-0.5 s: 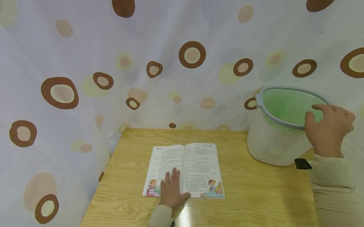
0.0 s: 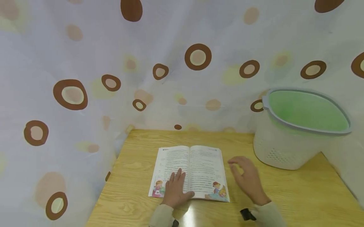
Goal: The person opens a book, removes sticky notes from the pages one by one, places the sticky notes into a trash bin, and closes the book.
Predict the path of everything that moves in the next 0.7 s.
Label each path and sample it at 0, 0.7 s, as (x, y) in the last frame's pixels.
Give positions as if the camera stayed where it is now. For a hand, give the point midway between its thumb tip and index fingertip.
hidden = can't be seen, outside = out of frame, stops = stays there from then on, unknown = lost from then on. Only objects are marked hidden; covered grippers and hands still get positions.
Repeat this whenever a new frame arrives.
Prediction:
left hand: (193, 179) (167, 176)
right hand: (231, 161) (195, 181)

